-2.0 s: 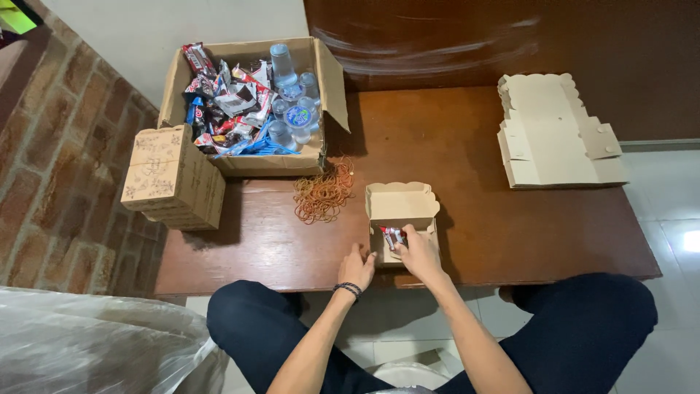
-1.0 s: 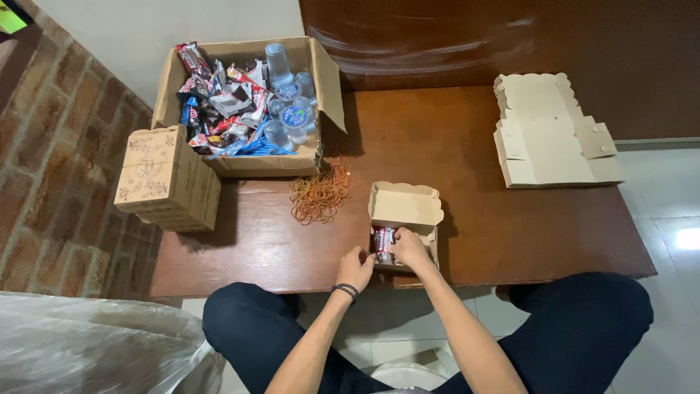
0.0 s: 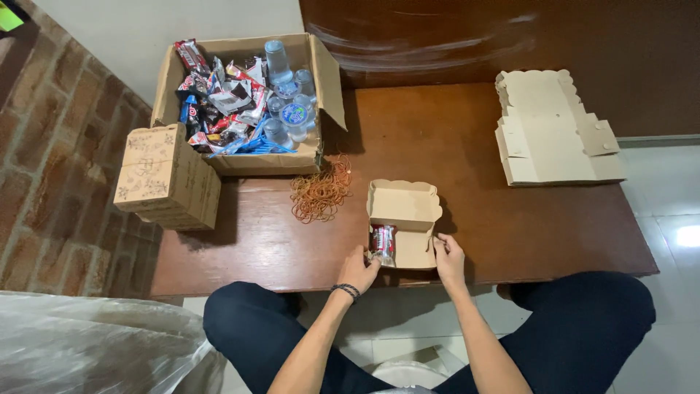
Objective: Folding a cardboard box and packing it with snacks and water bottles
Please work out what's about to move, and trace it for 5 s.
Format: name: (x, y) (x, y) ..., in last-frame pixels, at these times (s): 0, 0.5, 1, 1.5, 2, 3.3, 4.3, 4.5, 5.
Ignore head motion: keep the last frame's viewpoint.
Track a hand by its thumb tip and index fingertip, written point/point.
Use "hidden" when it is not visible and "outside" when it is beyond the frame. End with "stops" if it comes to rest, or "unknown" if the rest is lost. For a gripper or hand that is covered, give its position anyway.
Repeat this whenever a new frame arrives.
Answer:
long blue snack packet: hidden hidden hidden hidden hidden (351, 266) (383, 237) (377, 233) (381, 257)
left hand: (381, 258)/(368, 254) (370, 246)/(350, 244) (289, 193)/(286, 180) (262, 156)/(261, 152) (258, 161)/(259, 156) (345, 274)/(340, 262) (365, 253)/(353, 248) (374, 253)/(355, 247) (379, 259)/(369, 241)
right hand: (436, 238)/(436, 233) (429, 246)/(433, 240) (438, 245)/(439, 236) (436, 245)/(439, 235) (435, 246)/(438, 236) (426, 253)/(434, 236) (386, 244)/(388, 242) (381, 242)/(383, 240) (376, 250)/(379, 249)

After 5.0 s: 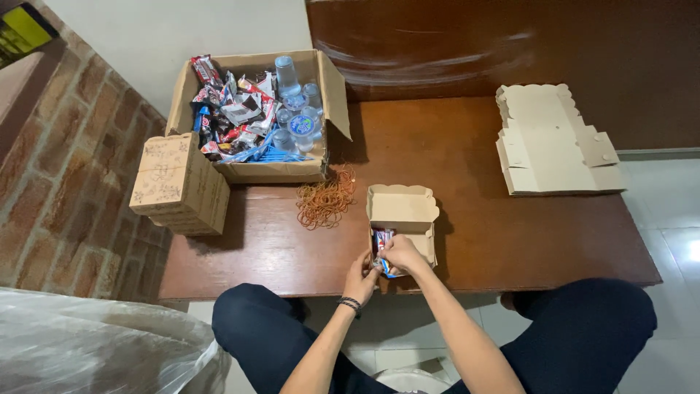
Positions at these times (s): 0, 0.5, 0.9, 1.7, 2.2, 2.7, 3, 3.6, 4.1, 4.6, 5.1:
long blue snack packet: (385, 264) (378, 249) stops
clear water cup with blue lid: (304, 127) (304, 127) (304, 127) (304, 127) (304, 127) (304, 127) (304, 127) (304, 127) (307, 129) (309, 147) (373, 268)
left hand: (383, 265)/(373, 247) (382, 267)/(372, 251) (382, 264)/(369, 251) (374, 261)/(359, 251) (351, 248)/(334, 240) (308, 180)/(296, 161) (294, 146)/(289, 133) (311, 137)/(310, 120) (316, 143)/(313, 123) (302, 157)/(311, 133) (382, 276)/(372, 248)
right hand: (380, 256)/(382, 255) (379, 252)/(379, 250) (381, 253)/(381, 255) (454, 247)/(454, 245) (442, 245)/(441, 242) (445, 243)/(440, 239) (445, 247)/(442, 238) (445, 247)/(443, 238) (445, 248)/(444, 240) (450, 250)/(444, 241) (451, 253)/(447, 246)

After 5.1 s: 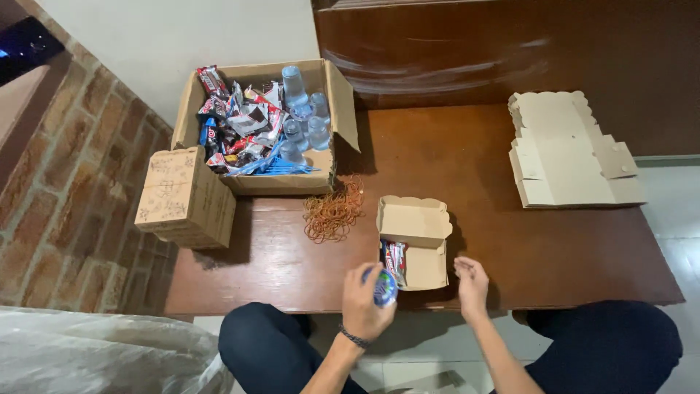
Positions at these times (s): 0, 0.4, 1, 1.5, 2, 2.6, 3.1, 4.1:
clear water cup with blue lid: (382, 287) (405, 297) (416, 288) (428, 251) (419, 258) (418, 257) (421, 262) (421, 262)
left hand: (391, 295)/(381, 266) (407, 301)/(409, 275) (394, 271)/(389, 243) (382, 263)/(357, 245) (382, 264)/(364, 246) (382, 265)/(366, 244) (384, 263)/(367, 246) (284, 194)/(273, 182)
right hand: (461, 267)/(457, 259) (404, 319)/(417, 276) (402, 302)/(428, 269) (419, 255)/(440, 236) (412, 259)/(428, 242) (410, 263)/(431, 242) (456, 258)/(460, 252) (457, 279)/(452, 260)

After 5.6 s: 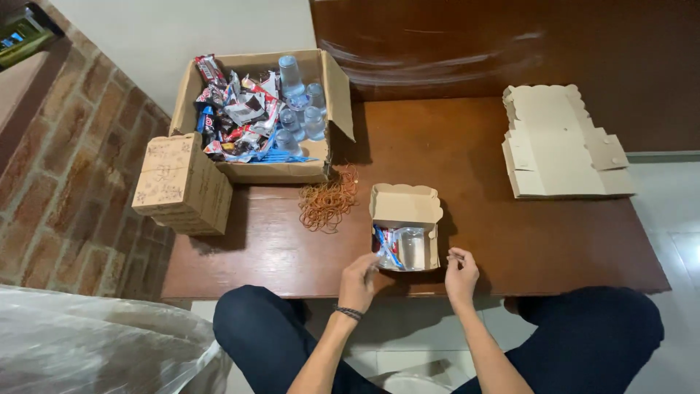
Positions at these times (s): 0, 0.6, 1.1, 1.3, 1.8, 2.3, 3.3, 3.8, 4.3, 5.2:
small cardboard snack box with scalloped lid: (405, 230) (405, 230) (405, 230) (405, 230) (405, 230) (405, 230) (408, 230) (407, 246) stops
thin blue straw: (383, 258) (414, 266) (415, 256) (417, 252) (410, 255) hidden hidden hidden hidden hidden
left hand: (374, 265)/(383, 256) (396, 271)/(405, 270) (401, 269)/(404, 255) (391, 263)/(387, 248) (393, 263)/(390, 252) (393, 260)/(391, 254) (379, 250)/(361, 231) (376, 255)/(361, 227) (367, 263)/(372, 228) (390, 266)/(385, 241)
right hand: (453, 260)/(451, 252) (426, 260)/(423, 257) (431, 257)/(426, 256) (434, 255)/(426, 251) (420, 259)/(420, 261) (402, 264)/(406, 267) (433, 223)/(439, 209) (446, 259)/(436, 232) (440, 271)/(434, 241) (427, 274)/(432, 244)

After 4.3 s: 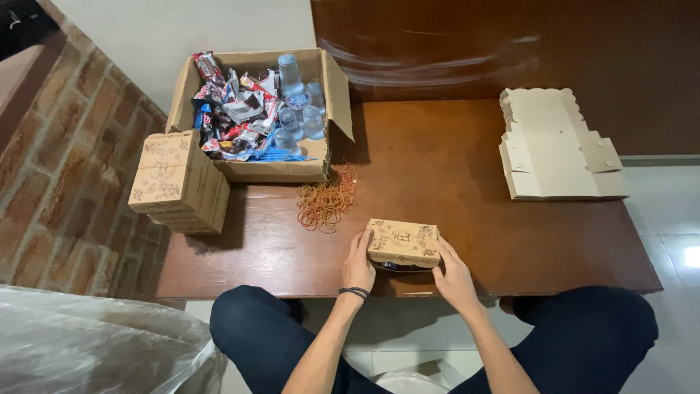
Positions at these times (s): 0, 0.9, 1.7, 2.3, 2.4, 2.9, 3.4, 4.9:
left hand: (364, 261)/(370, 226) (388, 264)/(383, 239) (387, 267)/(381, 245) (381, 255)/(376, 239) (381, 256)/(374, 239) (385, 248)/(370, 228) (383, 226)/(372, 220) (326, 243)/(329, 244)
right hand: (438, 269)/(431, 239) (425, 271)/(430, 242) (424, 272)/(429, 247) (430, 254)/(436, 256) (430, 256)/(436, 257) (427, 249)/(441, 229) (425, 228)/(432, 218) (450, 260)/(453, 253)

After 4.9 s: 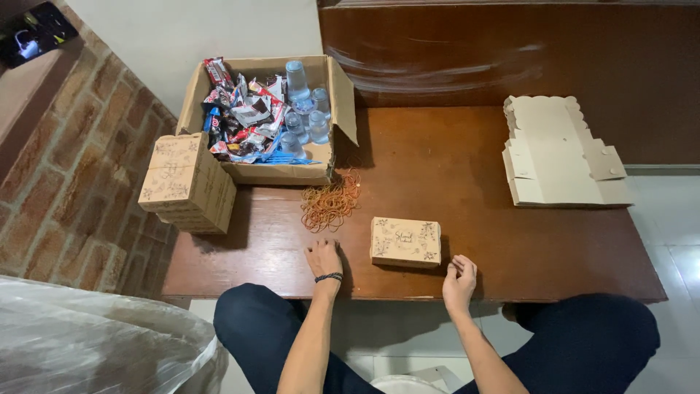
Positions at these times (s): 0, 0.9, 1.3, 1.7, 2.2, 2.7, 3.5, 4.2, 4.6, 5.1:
small cardboard snack box with scalloped lid: (406, 242) (406, 242) (406, 242) (406, 242) (406, 242) (406, 242) (405, 244) (401, 259) (402, 259) (396, 260)
orange rubber band: hidden (334, 237) (377, 247) (400, 264) (402, 277) (436, 254) (434, 248) (423, 258) (428, 246) (416, 258)
left hand: (330, 245)/(333, 246) (342, 241)/(339, 237) (384, 250)/(381, 229) (387, 260)/(386, 245) (387, 255)/(383, 250) (412, 226)/(413, 225) (423, 215)/(423, 218) (419, 235)/(414, 234) (416, 227)/(418, 229) (421, 228)/(411, 229)
right hand: (453, 265)/(456, 257) (458, 266)/(467, 255) (428, 257)/(430, 244) (409, 267)/(410, 257) (418, 285)/(412, 286) (430, 281)/(460, 252) (434, 274)/(449, 249) (428, 283)/(444, 241) (412, 280)/(450, 242) (418, 286)/(429, 251)

